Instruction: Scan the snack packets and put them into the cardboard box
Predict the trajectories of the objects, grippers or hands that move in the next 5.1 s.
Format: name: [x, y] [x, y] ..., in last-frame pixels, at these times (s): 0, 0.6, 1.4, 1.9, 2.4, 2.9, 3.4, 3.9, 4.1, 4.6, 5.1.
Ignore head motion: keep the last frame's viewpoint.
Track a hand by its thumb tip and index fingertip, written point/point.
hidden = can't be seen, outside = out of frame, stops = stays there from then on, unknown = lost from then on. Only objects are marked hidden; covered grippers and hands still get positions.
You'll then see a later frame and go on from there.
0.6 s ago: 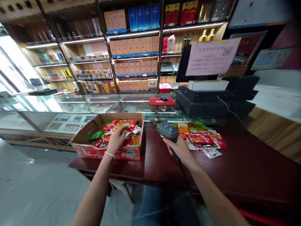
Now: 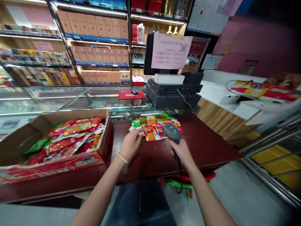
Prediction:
gray handheld barcode scanner: [172, 132] [192, 138] [187, 136] [152, 143] [150, 150] [153, 138] [143, 133] [166, 131] [177, 130] [192, 133] [190, 134]
red snack packet with white stripe: [160, 131] [167, 128] [146, 125] [130, 131] [127, 130] [120, 115] [83, 124] stops
white snack packet with brown window: [168, 136] [168, 136] [168, 136] [168, 136] [168, 136] [168, 136] [168, 136] [168, 136] [168, 136] [171, 134] [158, 130]
left hand: [142, 135]/[145, 131] [165, 133]/[164, 126] [144, 127]/[145, 126] [131, 135]/[130, 133] [129, 134]/[128, 132] [112, 129]/[109, 120] [71, 131]/[74, 125] [126, 128]/[128, 124] [145, 132]/[147, 128] [168, 140]/[167, 132] [156, 131]/[155, 129]
right hand: [167, 138]/[171, 146] [185, 142]/[190, 150] [179, 141]/[184, 152] [148, 150]/[152, 142] [148, 158]/[149, 152] [146, 147]/[152, 148] [137, 141]/[143, 145] [160, 136]/[165, 141] [171, 135]/[176, 142] [186, 137]/[189, 143] [184, 139]/[188, 146]

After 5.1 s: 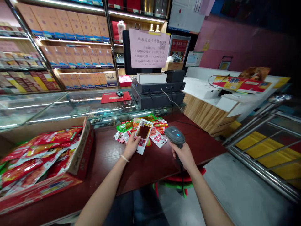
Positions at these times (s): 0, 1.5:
gray handheld barcode scanner: [174, 136] [127, 146]
white snack packet with brown window: [142, 135] outside
left hand: [141, 136]/[140, 133] [21, 155]/[28, 147]
right hand: [168, 142]/[173, 149] [119, 156]/[128, 158]

